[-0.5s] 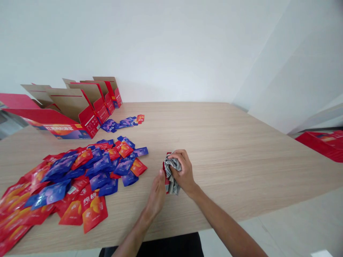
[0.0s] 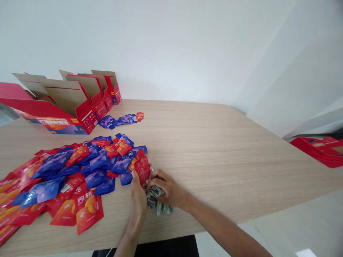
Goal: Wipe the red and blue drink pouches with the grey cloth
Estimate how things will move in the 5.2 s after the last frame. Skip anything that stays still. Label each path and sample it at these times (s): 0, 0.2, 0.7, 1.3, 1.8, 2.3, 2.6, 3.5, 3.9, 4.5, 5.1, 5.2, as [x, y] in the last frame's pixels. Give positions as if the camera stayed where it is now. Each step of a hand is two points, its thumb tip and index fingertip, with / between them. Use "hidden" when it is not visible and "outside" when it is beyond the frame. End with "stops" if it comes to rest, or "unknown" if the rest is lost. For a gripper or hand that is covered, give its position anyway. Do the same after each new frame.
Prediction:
grey striped cloth: [157, 198] [158, 192] [159, 193] [165, 182] [159, 196] [162, 191] [159, 195] [158, 198] [161, 190] [159, 195] [163, 189] [162, 189]
red drink pouch: [142, 169] [144, 170] [149, 172] [159, 186] [148, 173] [152, 177] [141, 177] [141, 176] [154, 186] [149, 183] [158, 197] [158, 197]
right hand: [149, 194]/[146, 191] [152, 187]/[150, 184] [151, 189]/[150, 184] [160, 174]/[158, 171] [151, 194]/[149, 190] [153, 188]/[151, 183] [152, 196]/[150, 190] [151, 199]/[148, 192] [154, 185]/[150, 181] [151, 192]/[148, 187] [157, 182]/[152, 178] [157, 183]/[152, 179]

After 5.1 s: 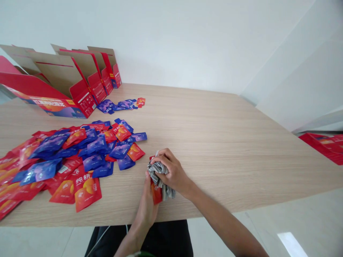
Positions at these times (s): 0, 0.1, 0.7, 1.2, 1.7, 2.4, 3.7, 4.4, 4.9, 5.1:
grey striped cloth: [160, 176] [159, 176] [161, 175] [164, 170] [163, 170] [164, 169] [164, 168] [161, 167] stops
red drink pouch: [155, 184] [155, 184] [147, 186] [84, 178] [63, 143] [76, 177] stops
left hand: [150, 169]/[158, 166] [148, 169]/[157, 165] [138, 172]/[147, 166] [97, 171]/[94, 170] [71, 134]/[56, 130] unknown
right hand: [155, 169]/[150, 165] [155, 170]/[149, 166] [154, 170]/[151, 166] [160, 162]/[156, 159] [162, 162]/[156, 158] [161, 162]/[156, 159] [161, 161]/[157, 158] [161, 166]/[154, 159] stops

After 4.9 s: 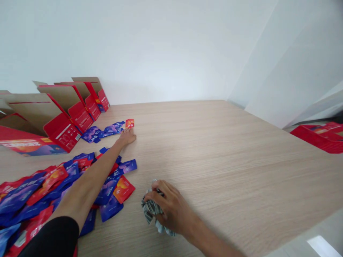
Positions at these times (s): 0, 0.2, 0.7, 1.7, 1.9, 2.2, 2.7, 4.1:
grey striped cloth: [153, 211] [153, 210] [154, 209] [162, 202] [169, 199] [160, 217] [149, 246] [154, 225]
red drink pouch: [130, 124] [131, 125] [133, 129] [134, 141] [137, 148] [134, 221] [139, 222] [144, 245]
left hand: [136, 135]/[135, 130] [138, 135]/[137, 130] [142, 135]/[141, 131] [142, 134]/[141, 132] [141, 137]/[142, 138] [131, 182]/[142, 193] [139, 207]/[142, 207] [142, 219]/[146, 210]
right hand: [154, 207]/[144, 201] [154, 208]/[144, 201] [155, 206]/[146, 200] [161, 191]/[153, 187] [168, 185]/[163, 181] [158, 203]/[155, 199] [139, 232]/[132, 227] [146, 214]/[138, 210]

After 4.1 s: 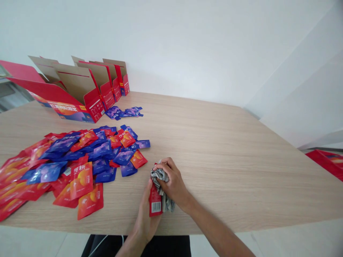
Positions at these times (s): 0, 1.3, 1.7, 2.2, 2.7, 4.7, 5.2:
grey striped cloth: [163, 185] [154, 204] [161, 192] [154, 204] [163, 190] [171, 175] [173, 173]
red drink pouch: [156, 193] [145, 183] [156, 194] [143, 183] [157, 192] [128, 145] [128, 145]
blue drink pouch: [113, 114] [113, 114] [113, 114] [113, 114] [113, 114] [116, 120] [117, 136]
left hand: [153, 181]/[157, 175] [138, 175]/[149, 172] [151, 181]/[159, 182] [135, 172]/[148, 174] [153, 184]/[156, 181] [126, 112]/[126, 113] [124, 110]/[123, 112]
right hand: [157, 177]/[152, 172] [147, 200]/[143, 197] [153, 183]/[150, 180] [145, 200]/[142, 195] [157, 181]/[154, 177] [173, 164]/[171, 159] [175, 162]/[173, 157]

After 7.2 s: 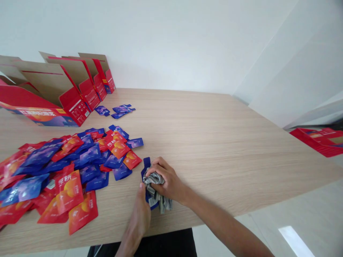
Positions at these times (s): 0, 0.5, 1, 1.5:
grey striped cloth: [158, 189] [156, 198] [168, 182] [155, 192]
blue drink pouch: [150, 184] [136, 178] [138, 186] [146, 182]
left hand: [142, 177]/[150, 180] [131, 173]/[140, 169] [134, 182]/[134, 167] [136, 177]/[136, 168]
right hand: [148, 182]/[146, 179] [148, 200]/[146, 193] [167, 168]/[166, 167] [143, 189]/[142, 184]

